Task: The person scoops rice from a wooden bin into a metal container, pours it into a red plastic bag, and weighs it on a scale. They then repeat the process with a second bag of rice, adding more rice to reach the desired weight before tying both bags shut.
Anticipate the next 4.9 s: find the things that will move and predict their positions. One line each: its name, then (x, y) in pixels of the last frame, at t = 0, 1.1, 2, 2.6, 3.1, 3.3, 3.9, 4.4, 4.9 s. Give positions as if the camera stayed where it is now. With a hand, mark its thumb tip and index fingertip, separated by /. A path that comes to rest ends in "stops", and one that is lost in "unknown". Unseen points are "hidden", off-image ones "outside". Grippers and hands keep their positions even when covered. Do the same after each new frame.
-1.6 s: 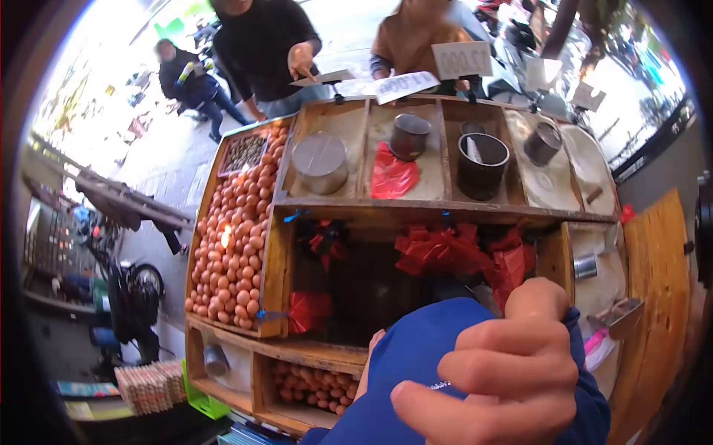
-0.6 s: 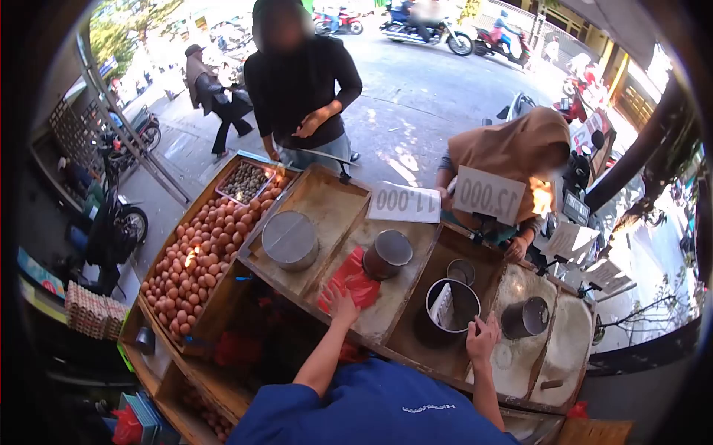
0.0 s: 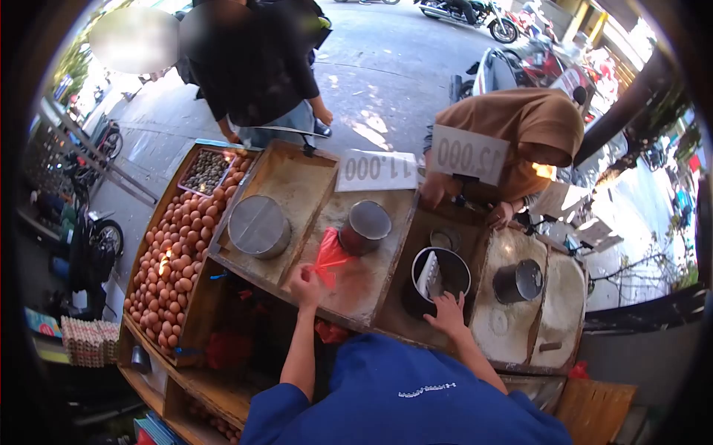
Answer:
red plastic bag: (333, 260) (347, 298) (365, 274) stops
large metal measuring can: (438, 283) (440, 288) (437, 290) (440, 292) (483, 317) (498, 340) (495, 365) stops
white calculator: (429, 276) (429, 276) (429, 276) (435, 289) (480, 310) (497, 330) (496, 360) (497, 361) hidden
small metal measuring cup: (443, 240) (443, 240) (443, 240) (443, 240) (443, 240) (443, 240) (443, 240) (452, 265) (424, 286)
left hand: (312, 267)/(310, 265) (336, 298)/(328, 292) (366, 274)/(312, 248) (363, 278)/(316, 252) (389, 277)/(352, 250) unknown
right hand: (428, 311)/(436, 293) (425, 307)/(436, 294) (450, 302)/(454, 317) (444, 318)/(437, 312) (493, 353)/(479, 350) (504, 374)/(490, 369) (508, 388)/(503, 388) (517, 383)/(516, 382) (482, 314)/(507, 291)

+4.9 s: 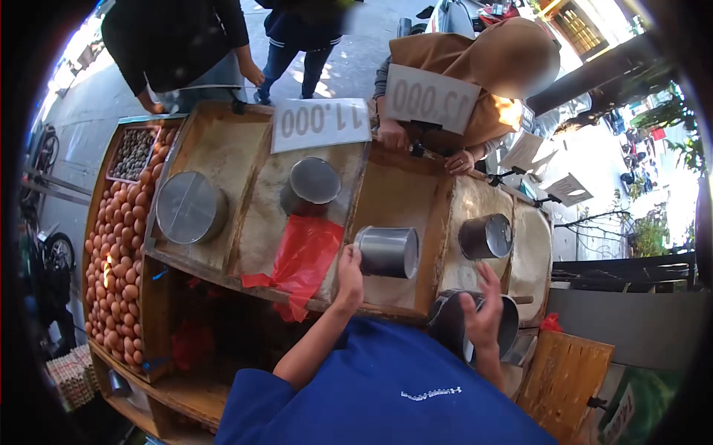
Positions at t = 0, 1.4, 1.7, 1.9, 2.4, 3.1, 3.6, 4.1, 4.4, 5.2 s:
large metal measuring can: (470, 323) (470, 323) (470, 323) (470, 323) (468, 315) (488, 321) (418, 261) (334, 267) (353, 278) (414, 233)
white calculator: hidden hidden (477, 332) (477, 332) (483, 330) (543, 343) (524, 391) (511, 384) stops
small metal measuring cup: (387, 253) hidden (400, 264) (400, 264) (400, 264) (400, 264) (400, 264) (400, 264) (400, 262) (484, 295)
medium metal measuring cup: (311, 186) (298, 216) hidden hidden hidden (288, 198) stops
left hand: (355, 246)/(364, 244) (290, 238)/(289, 239) (306, 187)/(303, 178) (296, 170)/(286, 157) (474, 331)/(469, 321) (487, 342)/(500, 305) (417, 309)/(419, 280) (341, 318)/(329, 288) (346, 318)/(328, 285) (378, 241)/(382, 230)
right hand: (465, 293)/(489, 262) (284, 200)/(294, 195) (326, 186)/(325, 186) (484, 315)/(472, 308) (501, 394)/(507, 397) (536, 361)/(541, 359) (531, 391)/(533, 396) (450, 282)/(461, 256) (401, 279)/(414, 238) (463, 213)/(450, 211)

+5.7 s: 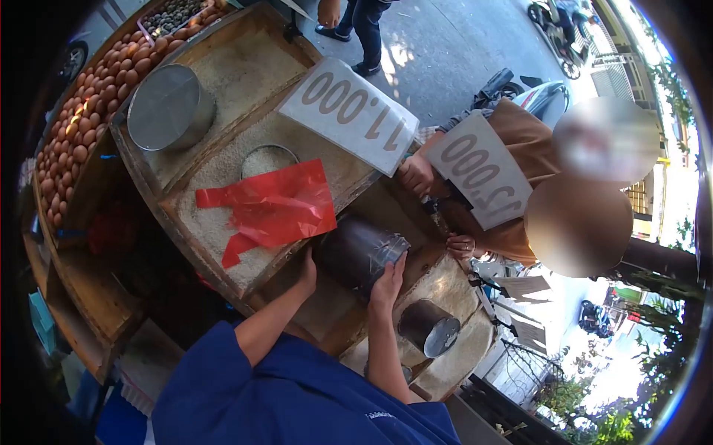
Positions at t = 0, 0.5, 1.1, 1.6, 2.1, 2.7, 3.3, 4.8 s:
red plastic bag: (278, 207) (278, 207) (278, 207) (278, 207) (278, 207) (278, 207) (276, 208) (152, 249)
large metal measuring can: (361, 255) (386, 238) (310, 275) (351, 238) (364, 242) stops
metal rice scoop: (390, 428) (390, 428) (390, 428) (390, 428) (390, 428) (404, 444) (334, 309) (285, 283)
left hand: (307, 247)/(314, 242) (330, 251)/(327, 244) (306, 321)/(305, 316) (389, 215)/(388, 214) (331, 291)/(335, 288) (286, 318)/(297, 312) (252, 248)/(254, 238) (142, 234)/(140, 227)
right hand: (390, 263)/(404, 251) (358, 230)/(391, 221) (320, 232)/(331, 229) (412, 356)/(420, 348) (404, 386)/(436, 394) outside (337, 326)/(356, 316) (291, 305)/(331, 283)

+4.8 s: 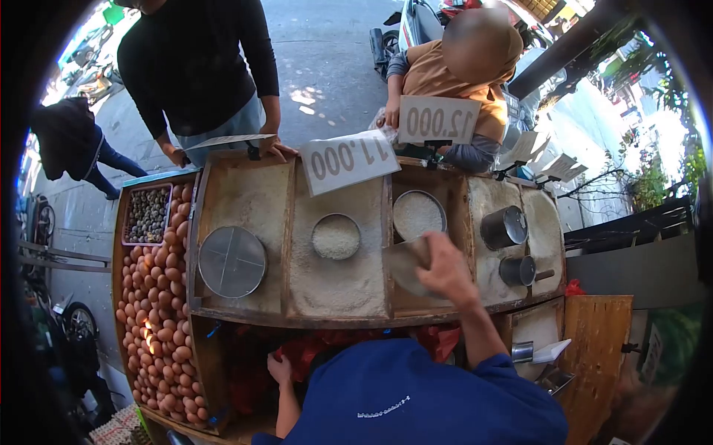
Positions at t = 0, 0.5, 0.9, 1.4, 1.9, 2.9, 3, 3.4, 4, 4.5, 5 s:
red plastic bag: (299, 358) (277, 369) (277, 354) (299, 364) (346, 369) (400, 311) (408, 322) (354, 329) (353, 322) stops
metal rice scoop: (408, 265) (339, 287) (371, 259) (431, 273) (412, 293) (479, 251) (455, 258) (432, 280) (432, 276) (419, 293) (445, 260)
left hand: (283, 356)/(277, 353) (266, 367)/(260, 364) (264, 347)/(258, 343) (285, 360)/(280, 357) (330, 370)/(324, 368) (431, 259)/(415, 270) (433, 280)/(419, 287) (327, 306)/(323, 303) (328, 290)/(327, 288) stops
right hand: (422, 265)/(428, 237) (360, 290)/(359, 280) (392, 259)/(410, 250) (440, 279)/(448, 263) (424, 283)/(428, 271) (476, 252)/(484, 235) (458, 266)/(462, 246) (437, 278)/(429, 268) (437, 272)/(444, 257) (428, 285)/(428, 281) (462, 265)/(456, 263)

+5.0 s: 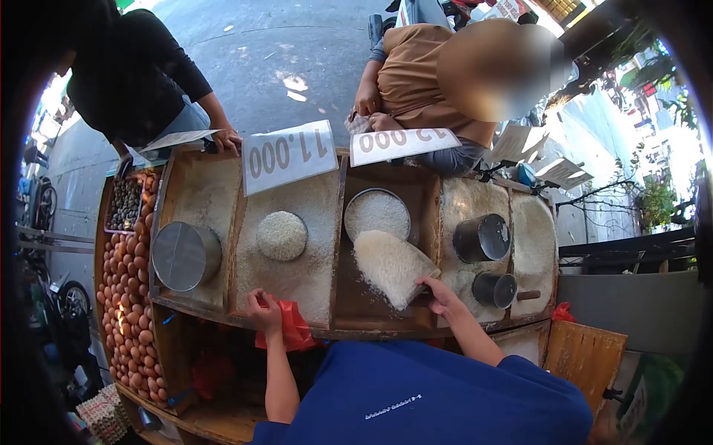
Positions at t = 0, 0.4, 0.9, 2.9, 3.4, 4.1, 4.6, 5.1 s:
metal rice scoop: (399, 273) (426, 268) (391, 278) (401, 292) stops
wooden leveling stick: (528, 295) (528, 295) (528, 295) hidden hidden (372, 211) (366, 215) (373, 203)
right hand: (417, 281)/(413, 277) (443, 255)/(455, 257) (397, 282)/(405, 268) unknown

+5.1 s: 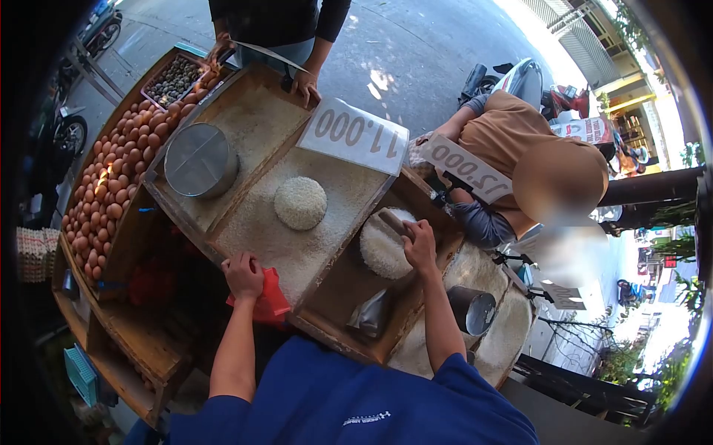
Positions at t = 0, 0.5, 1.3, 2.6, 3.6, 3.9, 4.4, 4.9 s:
red plastic bag: (271, 299) (268, 299) (264, 298) (338, 319) (345, 413) (367, 420) (348, 418) (334, 351)
wooden leveling stick: (397, 225) (381, 235) (293, 195) (333, 167) stops
right hand: (403, 238)/(403, 224) (391, 247)/(388, 233) (292, 211)/(293, 194) (356, 345)/(358, 334) (379, 392)/(381, 384) (397, 436)/(397, 425) (363, 434)/(367, 425) (397, 361)/(396, 357)

